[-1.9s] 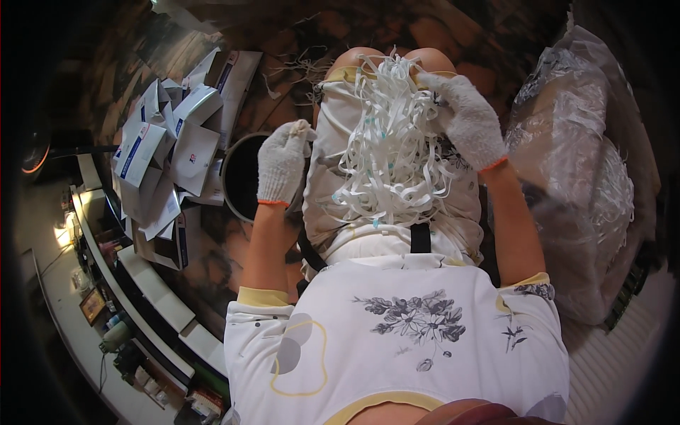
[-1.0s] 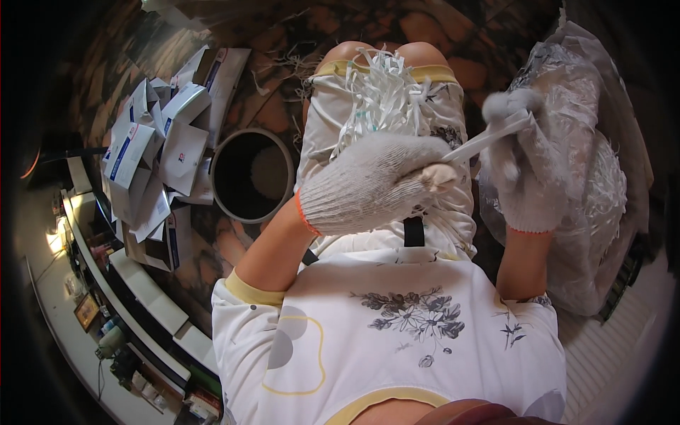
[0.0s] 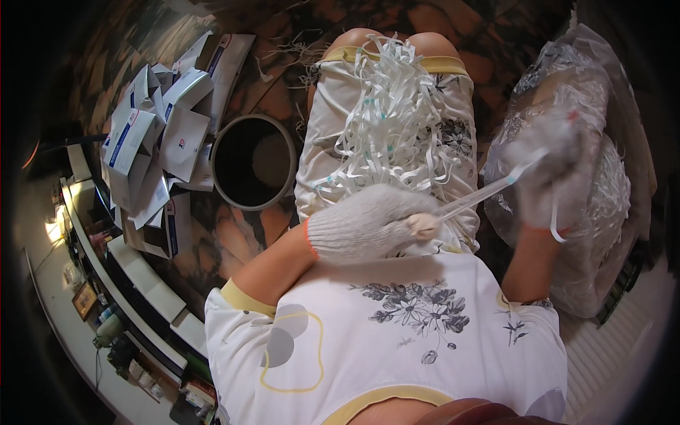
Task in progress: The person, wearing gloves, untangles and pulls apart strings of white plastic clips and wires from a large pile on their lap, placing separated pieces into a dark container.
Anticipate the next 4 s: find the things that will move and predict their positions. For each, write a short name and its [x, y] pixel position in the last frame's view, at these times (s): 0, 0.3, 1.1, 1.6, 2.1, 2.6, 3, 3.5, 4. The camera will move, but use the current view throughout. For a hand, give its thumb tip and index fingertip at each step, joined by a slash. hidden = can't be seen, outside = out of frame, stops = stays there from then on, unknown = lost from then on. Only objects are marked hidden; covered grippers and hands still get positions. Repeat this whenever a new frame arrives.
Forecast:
white plastic strip: hidden hidden hidden [432, 96] [467, 145] [498, 154] [638, 130] hidden hidden
white plastic strip: hidden hidden hidden hidden hidden hidden hidden [437, 104] [441, 171]
left hand: [423, 229]/[425, 232] [408, 222]/[396, 237] [402, 161]/[401, 185] [415, 150]/[417, 170] [459, 166]/[463, 148] [428, 186]/[424, 201] [358, 182]/[360, 197] [409, 150]/[413, 167] [430, 145]/[439, 157]
right hand: [584, 128]/[578, 153] [635, 139]/[628, 154] [437, 82]/[433, 83] [442, 89]/[441, 88] [478, 142]/[476, 140] [576, 105]/[565, 108] [632, 131]/[631, 124] [436, 110]/[443, 96] [454, 168]/[449, 134]

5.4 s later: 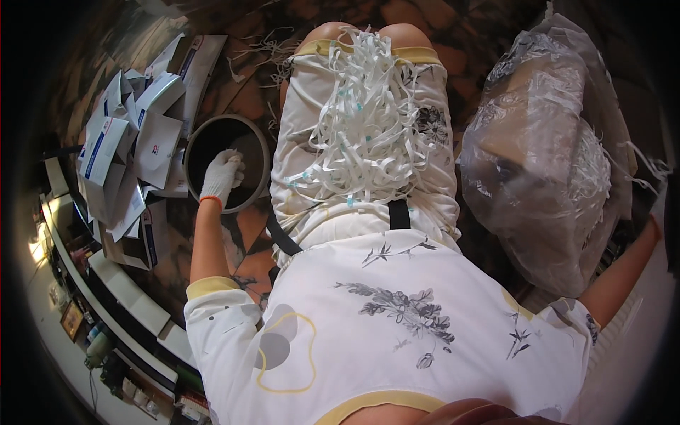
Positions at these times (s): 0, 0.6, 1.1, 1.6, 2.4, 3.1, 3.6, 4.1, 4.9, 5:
white plastic strip: hidden hidden [416, 107] [413, 154] [475, 168] hidden hidden hidden hidden hidden
white plastic strip: hidden hidden hidden hidden hidden [487, 132] [542, 159] [421, 141] [431, 189] [443, 184]
left hand: [238, 157]/[239, 155] [253, 116]/[258, 130] [403, 128]/[397, 94] [397, 167]/[403, 155] [377, 217]/[369, 226] [397, 140]/[421, 156] [351, 131]/[381, 139] [392, 154]/[398, 173] [403, 208]/[404, 205] [403, 212]/[407, 206]

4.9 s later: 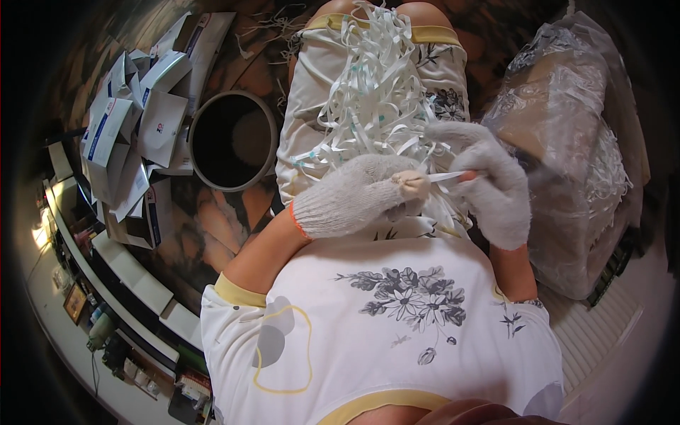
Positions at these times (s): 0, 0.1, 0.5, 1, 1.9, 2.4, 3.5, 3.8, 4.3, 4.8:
white plastic strip: [446, 176] [461, 173] [524, 162] hidden hidden hidden hidden hidden hidden hidden
white plastic strip: hidden hidden hidden hidden [450, 111] [478, 127] hidden hidden hidden hidden
white plastic strip: hidden hidden hidden hidden hidden hidden [463, 111] [456, 105] [461, 123] [472, 156]
left hand: [416, 195]/[416, 192] [416, 200]/[420, 193] [335, 207]/[326, 223] [243, 139]/[242, 137] [367, 108]/[360, 71] [463, 166]/[464, 152] [392, 92]/[406, 132] [412, 94]/[423, 113] [446, 138]/[447, 150] [430, 179]/[428, 195]
right hand: [448, 182]/[450, 173] [488, 166]/[474, 167] [597, 159]/[587, 154] [652, 183]/[659, 170] [461, 138]/[456, 130] [495, 132]/[488, 132] [506, 121]/[484, 118] [476, 126]/[460, 117] [488, 96]/[457, 84] [548, 86]/[539, 93]

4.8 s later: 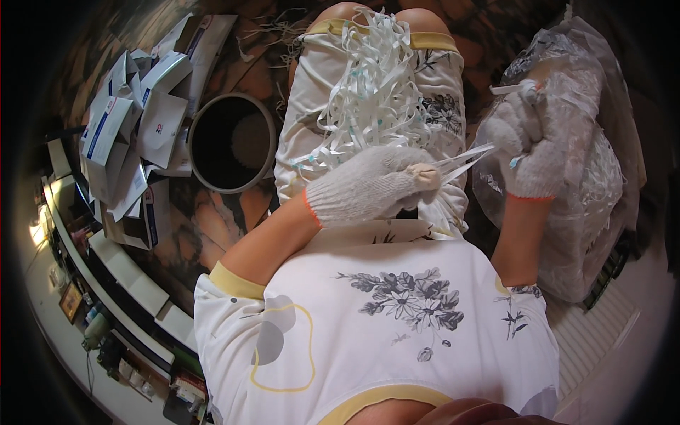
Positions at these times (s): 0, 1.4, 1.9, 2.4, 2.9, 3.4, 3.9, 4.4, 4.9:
white plastic strip: hidden hidden hidden [436, 78] [469, 105] [459, 151] [461, 142] hidden hidden
white plastic strip: hidden hidden hidden hidden hidden hidden hidden [410, 97] [422, 125]
left hand: [427, 182]/[425, 198] [243, 134]/[240, 129] [263, 111]/[270, 122] [315, 98]/[313, 85] [448, 154]/[452, 141] [409, 188]/[406, 194] [348, 180]/[342, 200] [323, 109]/[373, 130] [426, 155]/[429, 112]

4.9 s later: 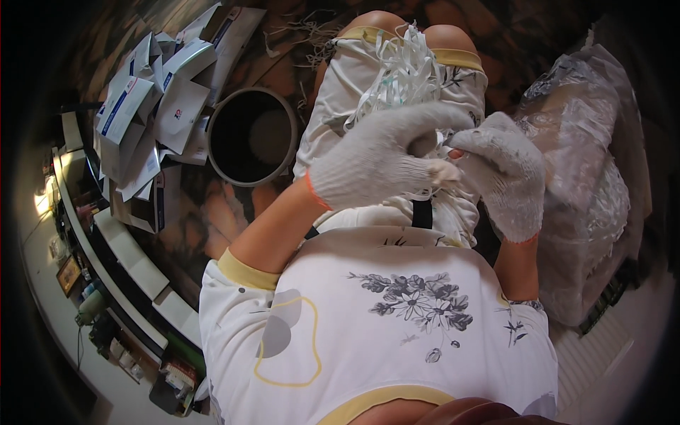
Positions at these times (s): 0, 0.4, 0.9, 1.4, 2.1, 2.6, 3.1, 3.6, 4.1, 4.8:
white plastic strip: [446, 140] [450, 145] [460, 146] [471, 133] [475, 136] [534, 173] hidden hidden hidden hidden
white plastic strip: hidden hidden hidden hidden hidden hidden hidden hidden [463, 114] [508, 133]
left hand: [448, 170]/[454, 128] [455, 179]/[453, 135] [464, 158]/[463, 126] [460, 182]/[469, 164] [468, 171]/[461, 164] [444, 222]/[438, 213] [278, 124]/[288, 125] [284, 123]/[281, 118] [355, 105]/[348, 78] [472, 172]/[470, 185]
right hand: [467, 152]/[462, 140] [465, 149]/[466, 135] [469, 130]/[460, 124] [488, 117]/[476, 117] [481, 124]/[466, 121] [616, 145]/[613, 126] unknown

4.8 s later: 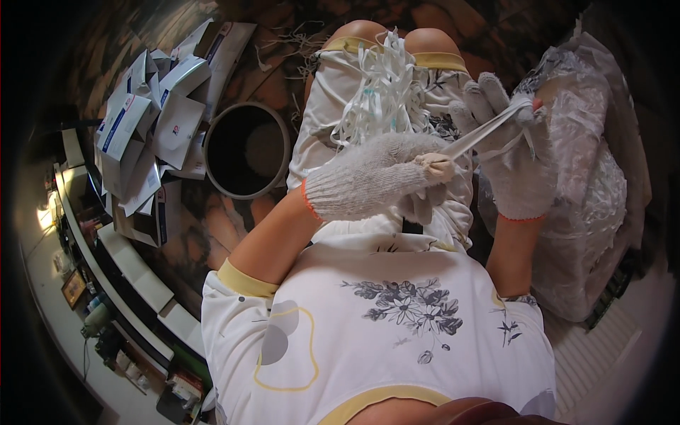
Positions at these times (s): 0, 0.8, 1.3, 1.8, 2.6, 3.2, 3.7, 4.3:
white plastic strip: [487, 130] [492, 166] hidden hidden hidden hidden hidden hidden
white plastic strip: hidden hidden [456, 153] [534, 175] [464, 163] [518, 180] hidden hidden
white plastic strip: hidden hidden hidden hidden hidden hidden [510, 161] [461, 156]
left hand: [452, 171]/[453, 184] [395, 223]/[379, 243] [386, 151]/[404, 147] [358, 120]/[372, 125] [459, 186]/[468, 162] [410, 216]/[404, 224] [393, 149]/[402, 164] [443, 164]/[436, 138]
right hand: [541, 112]/[515, 97] [612, 94]/[603, 85] [614, 73]/[611, 86] [626, 184]/[625, 173] [476, 161]/[472, 154] [614, 153]/[611, 134] [555, 152]/[558, 131] [466, 163]/[465, 153]

